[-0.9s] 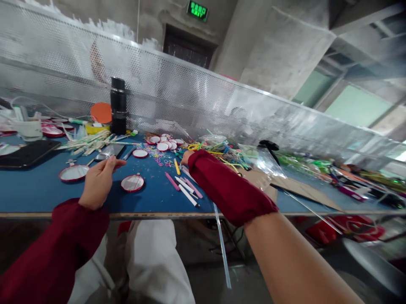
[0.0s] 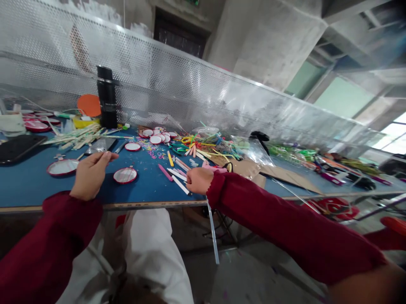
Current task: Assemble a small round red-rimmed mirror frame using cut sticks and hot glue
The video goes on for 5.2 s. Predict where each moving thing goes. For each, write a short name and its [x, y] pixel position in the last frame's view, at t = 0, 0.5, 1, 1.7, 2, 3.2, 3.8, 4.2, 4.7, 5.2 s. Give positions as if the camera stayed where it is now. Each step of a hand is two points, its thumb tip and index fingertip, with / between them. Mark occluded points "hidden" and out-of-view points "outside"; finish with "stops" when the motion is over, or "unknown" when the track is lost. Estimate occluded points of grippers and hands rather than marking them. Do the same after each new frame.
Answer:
pink hot glue gun: [214, 169] [214, 169] [214, 169] [214, 169] [208, 168] [245, 177] [188, 174] [175, 175] [179, 175] [179, 187]
short wooden stick: hidden hidden [170, 220] [166, 211] [156, 178] [149, 174] [150, 177] [155, 182] [155, 180] [146, 173]
left hand: [111, 153]/[117, 155] [113, 151]/[118, 145] [165, 216]/[172, 214] [162, 211]/[162, 211] [152, 180]/[151, 179] [144, 174]/[146, 176] [145, 177]/[145, 178] [150, 181]/[150, 183] [151, 180]/[152, 179] [141, 173]/[142, 175]
right hand: [189, 185]/[189, 184] [192, 179]/[193, 180] [174, 223]/[175, 227] [203, 187]/[202, 184] [216, 169]/[214, 169] [230, 184]/[224, 182] [172, 182]/[173, 179] [160, 181]/[161, 181] [162, 179]/[163, 182] [169, 197]/[167, 192]

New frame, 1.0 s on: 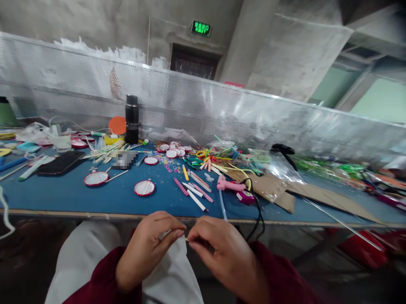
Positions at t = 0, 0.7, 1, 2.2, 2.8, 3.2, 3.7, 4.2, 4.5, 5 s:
pink hot glue gun: [227, 185] [227, 185] [223, 184] [262, 197] [201, 189] [189, 189] [193, 189] [192, 202] [193, 216] [189, 215]
short wooden stick: [185, 236] [181, 226] [171, 192] [165, 188] [166, 191] [171, 196] [171, 194] [163, 186] [166, 190] [167, 192]
left hand: [181, 231]/[187, 230] [177, 226]/[177, 226] [168, 194]/[167, 193] [161, 187]/[162, 189] [162, 190]/[162, 192] [166, 194]/[166, 196] [167, 194]/[168, 193] [158, 187]/[158, 188] [161, 189]/[162, 191] [163, 192]/[164, 193]
right hand: [190, 240]/[190, 244] [219, 204]/[218, 201] [232, 184]/[230, 184] [247, 203]/[241, 200] [187, 197]/[187, 194] [176, 195]/[176, 196] [178, 193]/[178, 197] [184, 212]/[182, 207] [186, 229]/[182, 225] [183, 227]/[179, 230]

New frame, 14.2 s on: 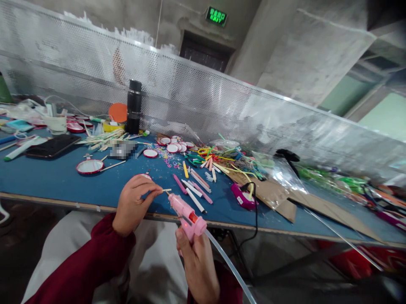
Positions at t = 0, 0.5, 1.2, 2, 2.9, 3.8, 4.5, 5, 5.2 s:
pink hot glue gun: [187, 216] [241, 179] [227, 167] [225, 174] stops
short wooden stick: [165, 190] [163, 187] [160, 183] [157, 189] [157, 201] [173, 186] [165, 171] [165, 164] [164, 163]
round red-rimmed mirror frame: [142, 177] [142, 177] [142, 177] [142, 177] [142, 177] [141, 182] [141, 189] [149, 183] [153, 187]
left hand: [161, 188]/[163, 190] [159, 187]/[159, 186] [155, 184]/[154, 184] [151, 190]/[149, 192] [149, 201]/[149, 203] [148, 181]/[145, 168] [150, 171]/[149, 173] [159, 166]/[160, 173] [159, 169]/[160, 172]
right hand: [179, 229]/[175, 228] [233, 189]/[236, 186] [226, 159]/[229, 161] [179, 201]/[178, 201] [167, 198]/[166, 201] [181, 186]/[178, 191] [173, 171]/[171, 175] [171, 165]/[170, 168] [170, 163]/[169, 166]

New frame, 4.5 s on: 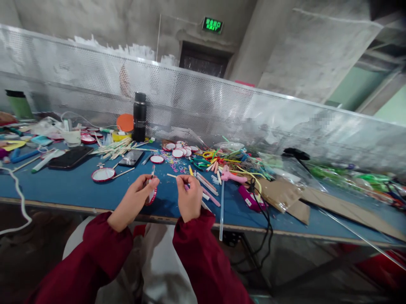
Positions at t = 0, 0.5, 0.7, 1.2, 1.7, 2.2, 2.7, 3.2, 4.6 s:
round red-rimmed mirror frame: [151, 193] [159, 188] [162, 191] stops
left hand: [158, 177]/[157, 179] [166, 171]/[167, 178] [166, 174]/[168, 177] [170, 175]/[170, 179] [170, 176]/[169, 178] [169, 177]/[169, 177] [168, 176]/[166, 174] stops
right hand: [179, 176]/[178, 179] [178, 170]/[177, 173] [176, 169]/[176, 171] [174, 170]/[173, 172] [173, 171]/[172, 173] stops

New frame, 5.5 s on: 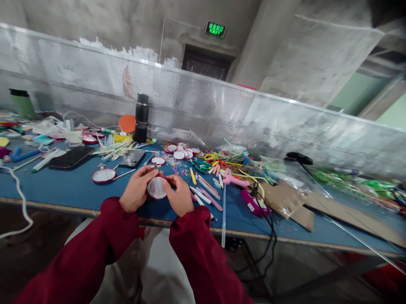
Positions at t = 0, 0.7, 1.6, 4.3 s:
left hand: [160, 170]/[155, 168] [152, 164]/[156, 168] [151, 163]/[158, 164] [154, 167]/[154, 165]

